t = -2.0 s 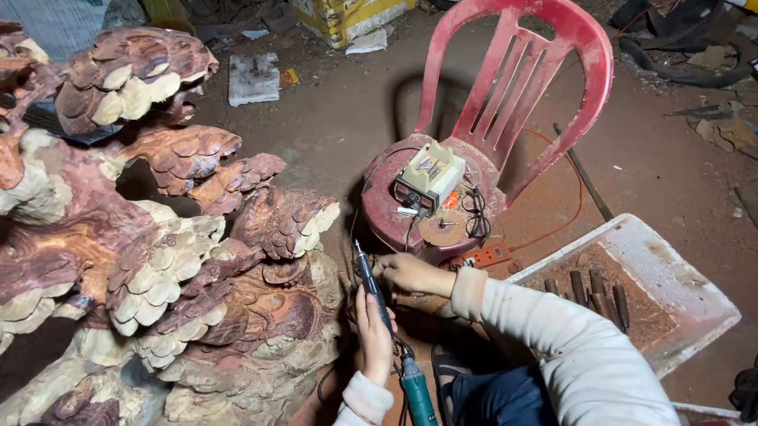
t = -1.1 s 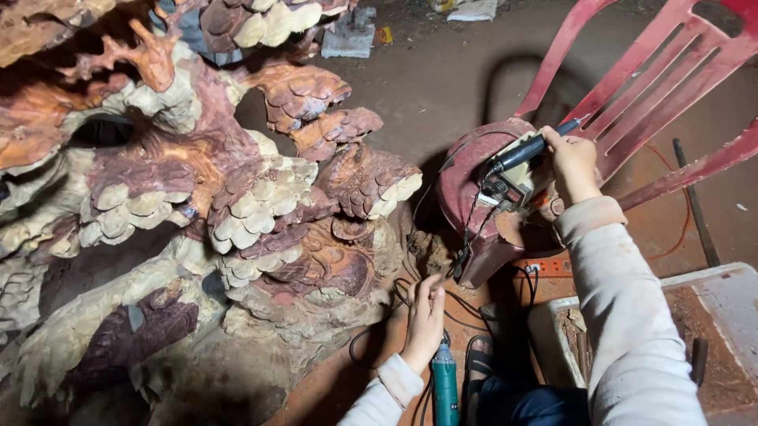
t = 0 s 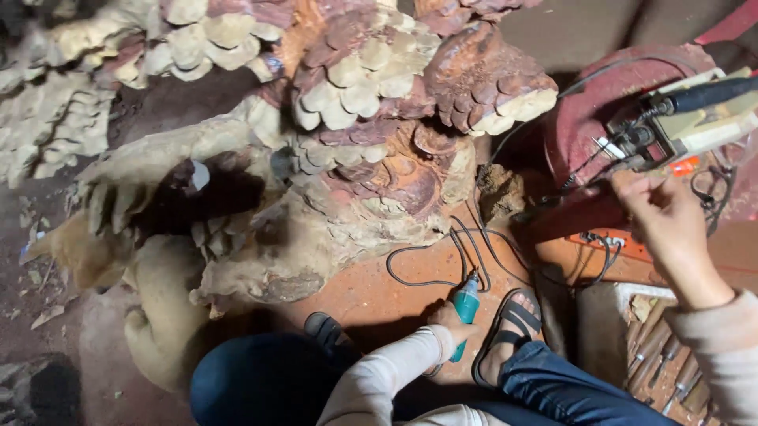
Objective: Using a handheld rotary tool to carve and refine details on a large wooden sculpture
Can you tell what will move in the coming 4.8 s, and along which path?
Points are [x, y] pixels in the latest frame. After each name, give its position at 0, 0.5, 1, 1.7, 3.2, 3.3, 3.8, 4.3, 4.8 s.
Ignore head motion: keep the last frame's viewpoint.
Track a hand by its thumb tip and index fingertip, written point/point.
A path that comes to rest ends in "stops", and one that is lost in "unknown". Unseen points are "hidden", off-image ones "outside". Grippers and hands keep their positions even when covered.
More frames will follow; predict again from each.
teal electric die grinder: [463, 312] [447, 312] [428, 258] [425, 247] [435, 236] [434, 235] [434, 238] [439, 239] [443, 240]
left hand: [475, 329]/[452, 310] [459, 325]/[439, 299] [437, 321]/[440, 270] [443, 273]/[401, 223] [453, 246]/[403, 207] [454, 246]/[404, 208] [454, 243]/[403, 203] [458, 241]/[408, 206] [460, 239]/[408, 205]
right hand: [626, 192]/[634, 193] [440, 261]/[432, 266] [418, 189]/[403, 201] [405, 192]/[406, 209] [406, 183]/[415, 200] [407, 182]/[416, 201] [409, 183]/[416, 202] [414, 184]/[422, 205] [415, 185]/[420, 204]

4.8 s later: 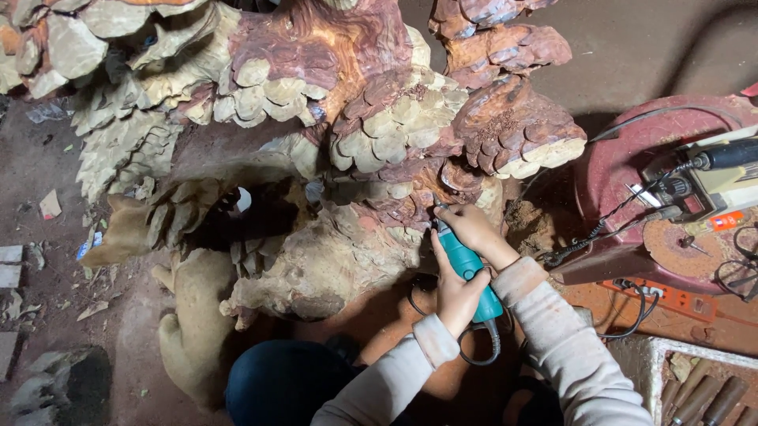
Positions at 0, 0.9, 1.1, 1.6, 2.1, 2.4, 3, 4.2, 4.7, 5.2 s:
teal electric die grinder: [468, 269] [498, 288] [502, 291] [488, 307] [483, 297] [480, 294] [471, 297] [456, 306] [446, 307] [436, 309]
left hand: [487, 272]/[434, 232] [517, 300]/[461, 249] [522, 302]/[468, 249] [516, 312]/[469, 257] [506, 304]/[461, 252] [499, 302]/[459, 251] [487, 304]/[454, 252] [473, 312]/[448, 259] [466, 314]/[445, 259] [456, 318]/[436, 260]
right hand: [440, 210]/[444, 228] [467, 232]/[465, 242] [473, 232]/[470, 247] [469, 241]/[470, 260] [465, 233]/[467, 251] [462, 233]/[468, 251] [457, 235]/[462, 255] [456, 247]/[455, 267] [451, 251]/[446, 269] [446, 252]/[441, 270]

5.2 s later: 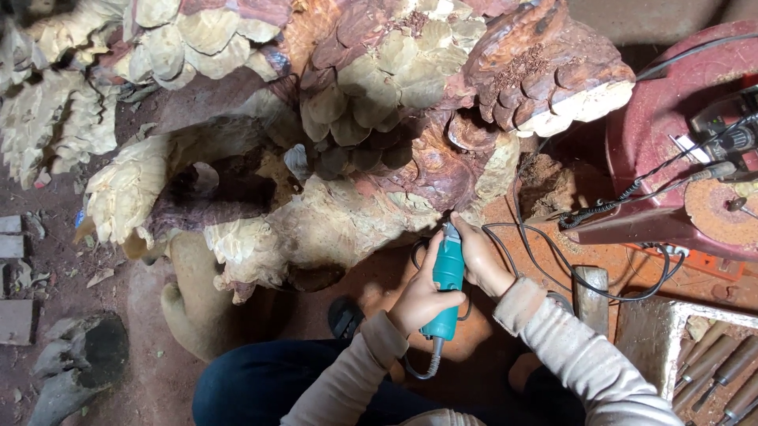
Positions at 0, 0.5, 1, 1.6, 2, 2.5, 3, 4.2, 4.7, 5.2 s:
teal electric die grinder: [445, 282] [431, 280] [420, 280] [408, 278] [402, 277] [398, 273] [400, 266] [412, 271] stops
left hand: [467, 298]/[445, 229] [455, 296]/[442, 224] [439, 296]/[431, 226] [432, 302]/[429, 231] [422, 308]/[426, 233] [406, 305]/[425, 233] [405, 298]/[428, 230] [423, 302]/[434, 230] stops
right hand: [456, 214]/[451, 235] [450, 211]/[444, 233] [444, 213]/[436, 233] [436, 218]/[427, 233] [437, 214]/[424, 233] [442, 213]/[429, 231] [440, 215]/[425, 229] [443, 215]/[431, 228] stops

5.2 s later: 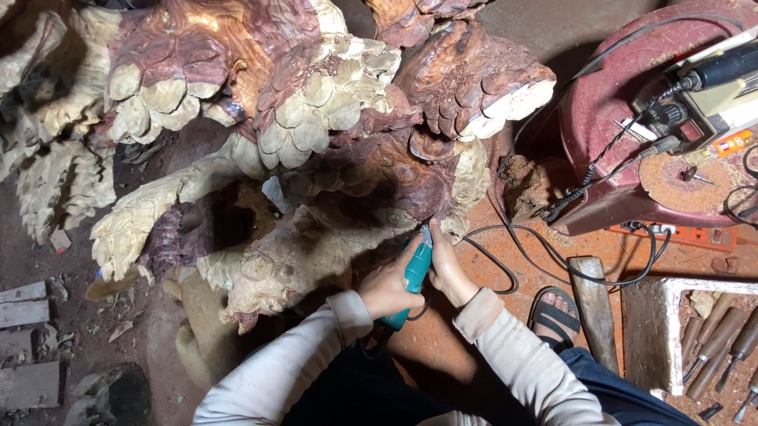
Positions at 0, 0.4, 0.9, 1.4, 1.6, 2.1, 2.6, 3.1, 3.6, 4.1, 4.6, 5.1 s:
teal electric die grinder: [411, 275] [413, 273] [406, 278] [403, 276] [402, 275] [398, 279] [392, 280] [409, 284] [409, 285] [401, 288] [392, 290] [386, 288]
left hand: [415, 299]/[419, 233] [421, 296]/[422, 233] [415, 305]/[418, 239] [409, 300]/[414, 237] [408, 297]/[414, 234] [405, 303]/[413, 239] [393, 310]/[405, 244] [413, 309]/[417, 245] [410, 311]/[414, 247] [400, 314]/[405, 249] [393, 317]/[398, 250] [387, 314]/[393, 249]
right hand: [436, 220]/[429, 234] [437, 215]/[427, 231] [433, 219]/[425, 237] [435, 220]/[425, 236] [434, 217]/[423, 233] [430, 223]/[419, 238] [423, 225]/[413, 245] [431, 225]/[426, 242] [426, 225]/[422, 241] [422, 231]/[414, 248] [416, 231]/[408, 253] [411, 231]/[402, 253]

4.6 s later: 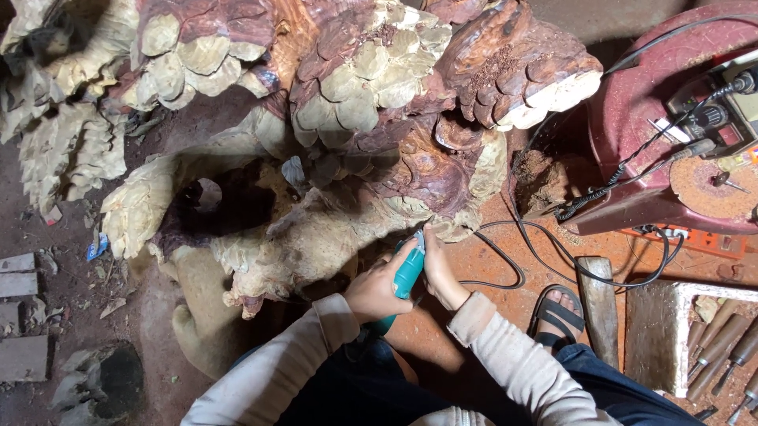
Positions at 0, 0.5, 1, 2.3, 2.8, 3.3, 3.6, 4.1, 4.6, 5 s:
teal electric die grinder: [402, 280] [395, 278] [390, 279] [383, 278] [376, 276] [372, 261] [366, 258] [371, 253] [379, 251] [381, 256]
left hand: [405, 307]/[412, 240] [399, 305]/[407, 238] [392, 305]/[404, 239] [384, 305]/[397, 239] [377, 305]/[393, 238] [357, 288]/[387, 232] [348, 282]/[384, 228] [351, 273]/[391, 226] [359, 273]/[402, 224] [364, 279]/[397, 229]
right hand: [427, 223]/[417, 244] [422, 222]/[411, 244] [418, 222]/[407, 246] [409, 225]/[398, 247] [406, 224]/[394, 243] [410, 223]/[399, 232] [405, 221]/[390, 224] [413, 219]/[394, 217] [424, 218]/[407, 220] [420, 217]/[400, 218]

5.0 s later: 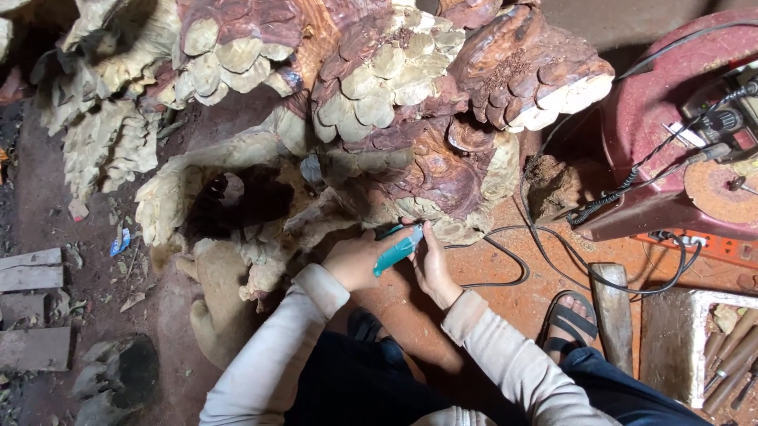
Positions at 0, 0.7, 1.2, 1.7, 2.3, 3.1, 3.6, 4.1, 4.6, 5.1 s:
teal electric die grinder: [388, 257] [373, 254] [373, 250] [376, 247] [381, 246] [399, 278] [404, 273] [412, 277] [415, 266] [403, 265]
left hand: [371, 278]/[405, 231] [360, 274]/[394, 226] [360, 272]/[398, 224] [361, 270]/[400, 222] [362, 265]/[405, 220] outside/[630, 402] [541, 410]/[562, 388] [423, 310]/[418, 237] [416, 296]/[421, 227] [401, 296]/[410, 230]
right hand: [428, 220]/[408, 222] [413, 223]/[398, 226] [417, 220]/[400, 220] [423, 220]/[402, 220] [429, 218]/[410, 222] [450, 236]/[425, 241] [455, 229]/[437, 236] [445, 230]/[433, 239] [450, 220]/[438, 231] [440, 223]/[427, 235]

